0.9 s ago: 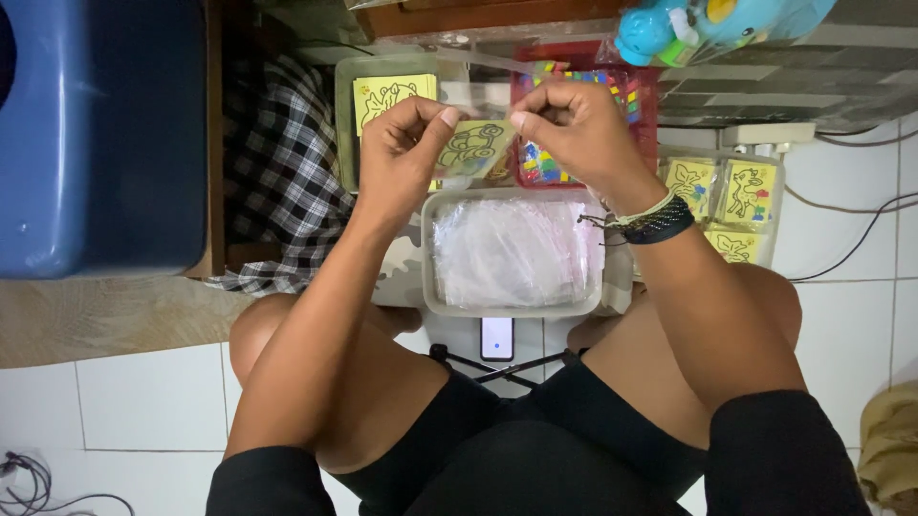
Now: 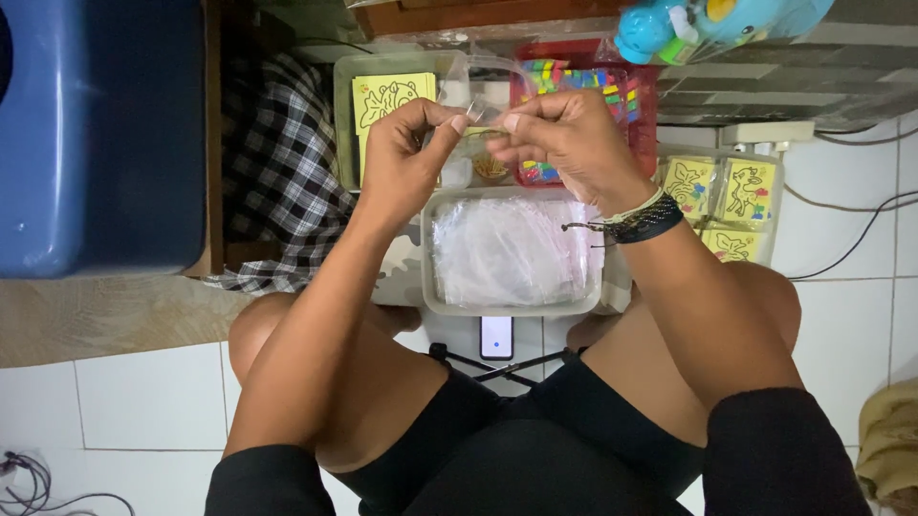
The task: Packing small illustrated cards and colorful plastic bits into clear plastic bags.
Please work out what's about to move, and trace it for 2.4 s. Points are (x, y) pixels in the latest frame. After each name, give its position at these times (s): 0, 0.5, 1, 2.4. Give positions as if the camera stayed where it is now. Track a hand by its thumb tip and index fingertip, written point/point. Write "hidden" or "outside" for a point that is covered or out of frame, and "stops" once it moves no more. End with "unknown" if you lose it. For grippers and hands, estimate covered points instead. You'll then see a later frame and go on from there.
clear bag with yellow car card and colorful bits: (483, 129) (480, 159) (484, 145) (486, 156)
left hand: (459, 124)/(464, 129) (452, 115)/(449, 154) (468, 132)/(481, 98) (454, 138)/(451, 133)
right hand: (514, 125)/(503, 125) (518, 114)/(510, 127) (528, 97)/(525, 114) (525, 117)/(529, 118)

